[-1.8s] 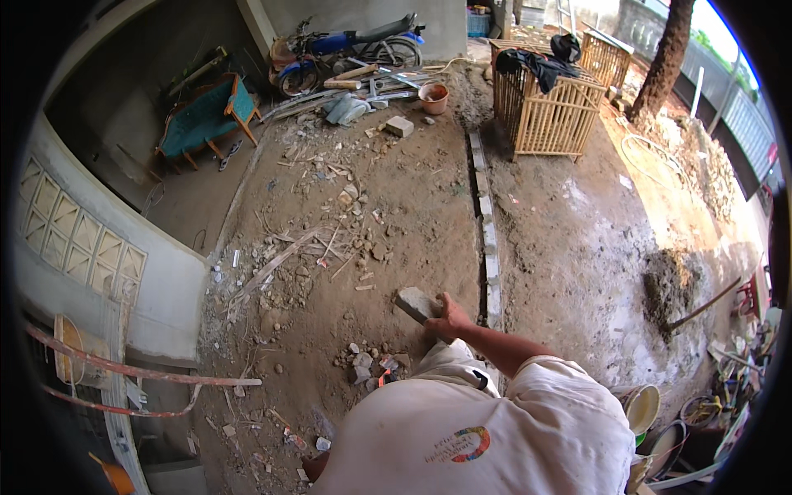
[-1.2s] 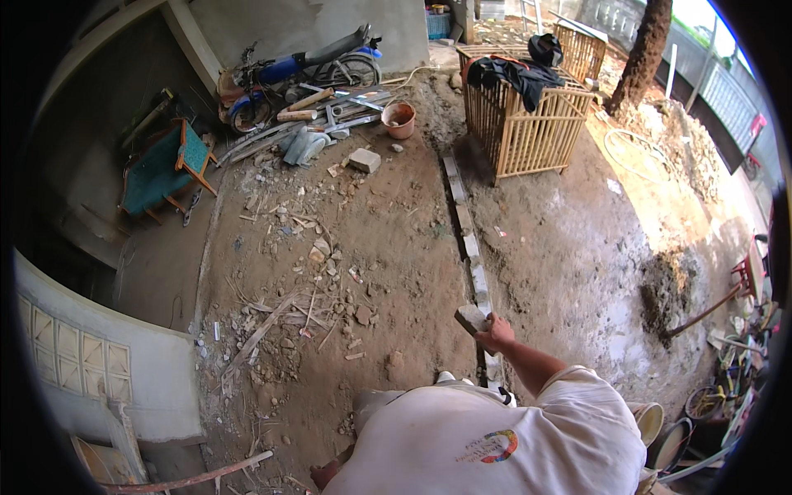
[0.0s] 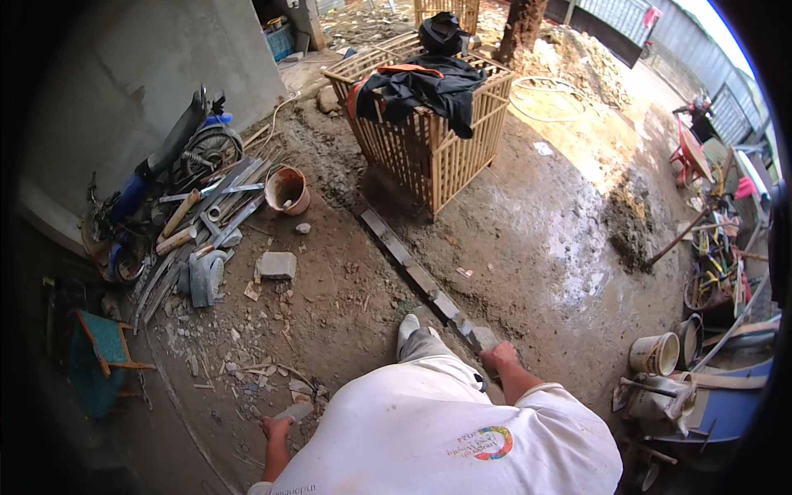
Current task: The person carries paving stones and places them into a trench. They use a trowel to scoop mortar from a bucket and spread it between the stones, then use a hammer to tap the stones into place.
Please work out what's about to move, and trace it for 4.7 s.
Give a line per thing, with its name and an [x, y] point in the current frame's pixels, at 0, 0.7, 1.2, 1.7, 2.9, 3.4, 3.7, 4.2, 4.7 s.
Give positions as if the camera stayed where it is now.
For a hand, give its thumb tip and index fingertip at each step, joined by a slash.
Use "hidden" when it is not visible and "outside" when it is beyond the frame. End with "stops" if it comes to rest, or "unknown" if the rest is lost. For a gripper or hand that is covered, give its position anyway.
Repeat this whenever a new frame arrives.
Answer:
grey rectangular paving stone: [484, 340] [386, 203] [350, 186] [360, 191] [356, 202] stops
grey rectangular paving stone: [295, 413] [286, 311] [295, 235] [318, 217] [332, 224] stops
left hand: [292, 420]/[265, 418] [283, 316]/[264, 324] [295, 238]/[281, 246] [320, 217]/[310, 231] [332, 222]/[328, 236] stops
right hand: [482, 354]/[502, 346] [389, 219]/[406, 210] [353, 198]/[368, 189] [362, 204]/[374, 194] [359, 213]/[366, 200] [377, 207]/[382, 197] [371, 200]/[373, 190] [358, 202]/[366, 189] [353, 211]/[359, 201]

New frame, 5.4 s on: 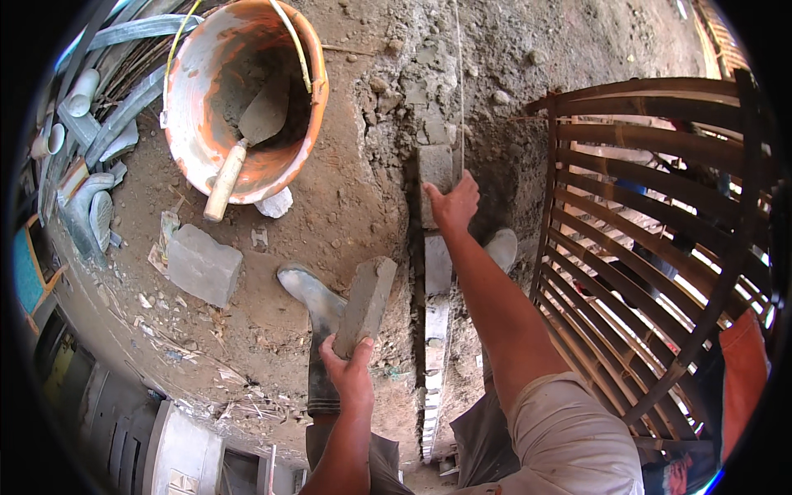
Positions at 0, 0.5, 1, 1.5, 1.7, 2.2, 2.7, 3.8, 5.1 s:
grey rectangular paving stone: [365, 307] [377, 306] [367, 300] [366, 296] [370, 298] [379, 297] stops
wooden-handled trowel: [246, 140] [246, 140] [290, 103] [267, 121] [259, 126] [288, 135] [462, 105] [284, 107] [446, 158]
left hand: [366, 341]/[338, 333] [386, 335]/[350, 329] [381, 335]/[343, 323] [377, 334]/[346, 323] [380, 334]/[349, 324] [383, 333]/[352, 323] stops
right hand: [432, 184]/[467, 172] [245, 185]/[263, 157] [274, 140]/[307, 113] [256, 143]/[275, 139] [252, 145]/[267, 146] [300, 210]/[309, 177] [447, 146]/[459, 136] [288, 124]/[300, 121] [441, 250]/[455, 214]

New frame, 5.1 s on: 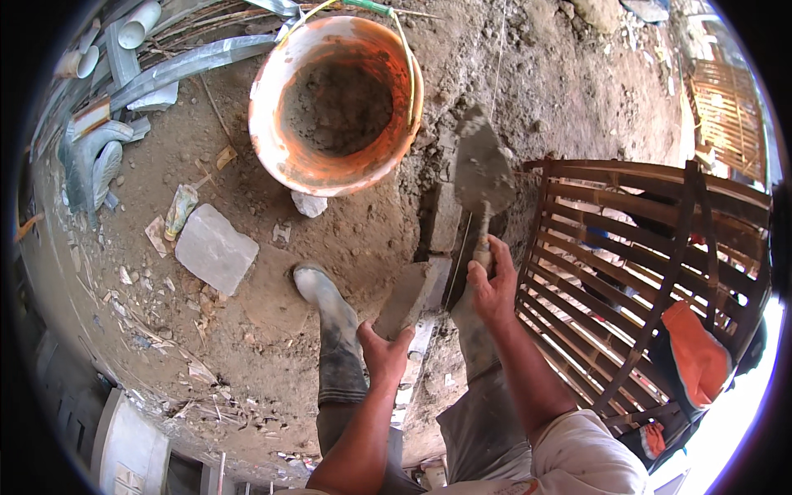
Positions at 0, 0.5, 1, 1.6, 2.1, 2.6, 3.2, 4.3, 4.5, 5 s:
grey rectangular paving stone: [405, 301] [404, 304] [397, 295] [407, 284] [426, 284] [435, 285] [419, 311] [461, 144] [460, 142] [457, 148]
wooden-handled trowel: [484, 196] [491, 183] [322, 168] [325, 160] stops
left hand: [409, 329]/[374, 320] [406, 331]/[371, 322] [401, 321]/[377, 320] [414, 326]/[374, 311] [428, 329]/[414, 313] [438, 334]/[409, 306] [405, 314]/[386, 295] [420, 333]/[403, 320] [418, 329]/[402, 315] [420, 327]/[405, 314]
right hand: [474, 261]/[485, 237] [480, 220]/[494, 207] [333, 230]/[345, 198] [419, 301]/[430, 279] [434, 303]/[436, 276] [451, 302]/[422, 283] [445, 325]/[411, 313] [446, 155]/[486, 144] [447, 160]/[482, 140] [448, 146]/[474, 111]

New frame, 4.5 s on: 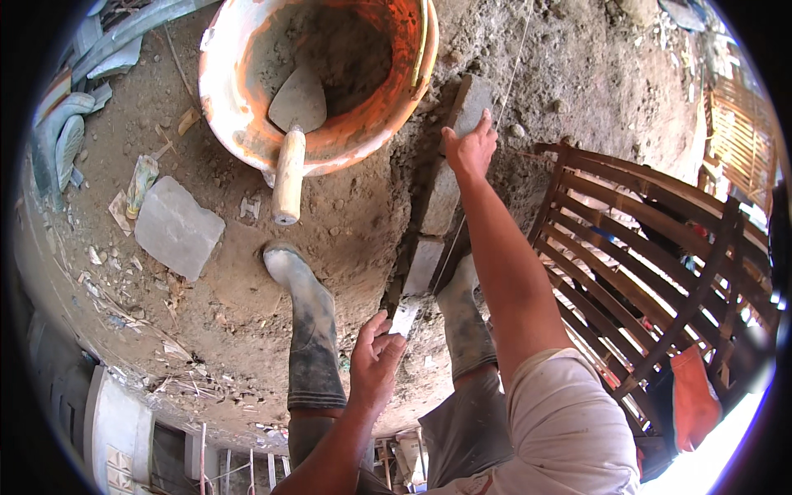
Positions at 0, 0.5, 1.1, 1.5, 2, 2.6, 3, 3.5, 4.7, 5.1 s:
wooden-handled trowel: [296, 126] [296, 126] [296, 126] [296, 126] [296, 126] [296, 126] [296, 126] [304, 123] [342, 174] [330, 179]
orange mortar bucket: [318, 72] [318, 72] [318, 72] [318, 72] [318, 72] [318, 72] [318, 72] [318, 72] [341, 139] [323, 118]
left hand: [403, 339]/[385, 315] [405, 337]/[388, 314] [407, 335]/[391, 314] [401, 332]/[385, 313] [397, 336]/[381, 314] [398, 334]/[381, 315] [394, 327]/[378, 306] [223, 143]/[199, 136] [268, 153]/[259, 147] [225, 139]/[219, 137]
right hand: [450, 130]/[494, 113] [453, 114]/[488, 78] [456, 110]/[488, 76] [455, 110]/[487, 75] [446, 115]/[481, 87] [452, 122]/[468, 97] [469, 113]/[479, 89] [300, 149]/[339, 132] [368, 203]/[366, 190] [368, 230]/[361, 207]

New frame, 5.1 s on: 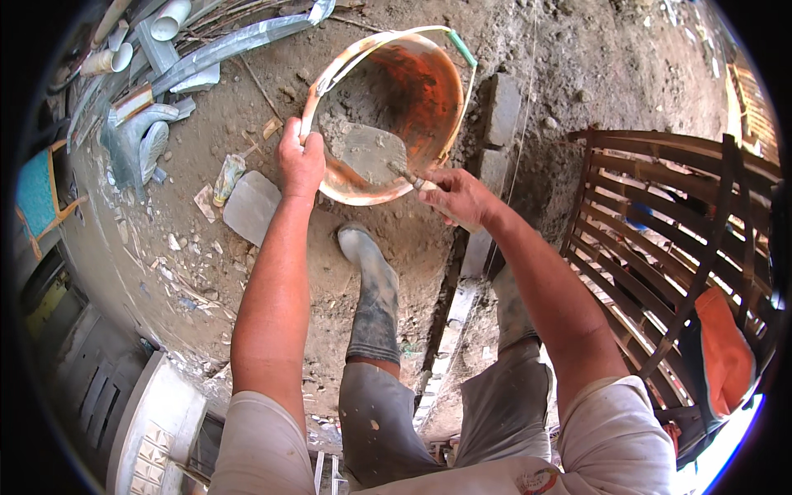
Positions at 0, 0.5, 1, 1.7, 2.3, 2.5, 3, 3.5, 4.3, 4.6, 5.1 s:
wooden-handled trowel: [390, 163] [504, 198] [534, 183] [524, 192] [536, 182] [534, 176] [535, 175] [532, 177] [488, 180] [483, 203] [485, 218]
orange mortar bucket: [381, 118] [377, 114] [373, 115] [373, 116] [371, 117] [373, 118] [372, 119] [371, 118] [363, 121] [358, 121] [364, 114]
left hand: [311, 134]/[306, 134] [303, 132]/[298, 132] [297, 133]/[296, 129] [296, 134]/[293, 129] [295, 136]/[293, 131] [296, 134]/[294, 129] [295, 136]/[294, 129] [296, 135]/[293, 130] [282, 136]/[280, 126] [279, 144]/[275, 133] [287, 141]/[284, 133]
right hand: [420, 197]/[415, 184] [511, 249]/[516, 225] [535, 229]/[544, 209] [523, 240]/[528, 223] [547, 220]/[544, 215] [544, 210]/[541, 206] [547, 212]/[544, 207] [541, 216]/[538, 207] [479, 210]/[488, 210] [477, 227]/[485, 225] [478, 247]/[487, 244]

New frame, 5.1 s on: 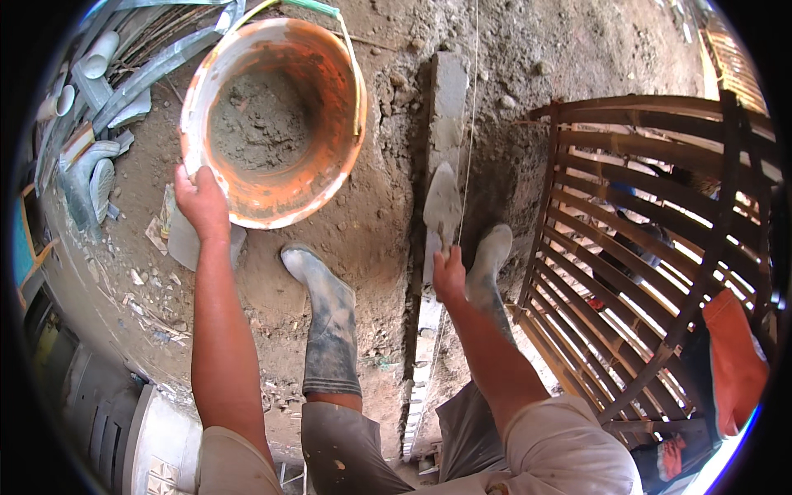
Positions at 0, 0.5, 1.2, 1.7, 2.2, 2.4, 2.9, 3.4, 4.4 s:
wooden-handled trowel: [443, 218] [383, 133] [310, 166] [473, 127] [483, 53] [486, 43] [471, 39] [502, 60] [504, 44]
orange mortar bucket: [272, 123] [303, 123] [306, 122] [293, 121] stops
left hand: [200, 167]/[199, 159] [244, 161]/[236, 157] [242, 158]/[236, 157] [220, 156]/[217, 156] [213, 155]/[212, 150] [213, 157]/[210, 150] [215, 155]/[212, 154] [215, 154]/[212, 155] [207, 167]/[206, 156]
right hand: [438, 252]/[450, 246] [420, 185]/[420, 165] [345, 188]/[343, 180] [500, 194]/[498, 169] [517, 92]/[510, 82] [515, 79]/[511, 72] [496, 64]/[501, 64] [497, 110]/[504, 105] [461, 57]/[472, 50]

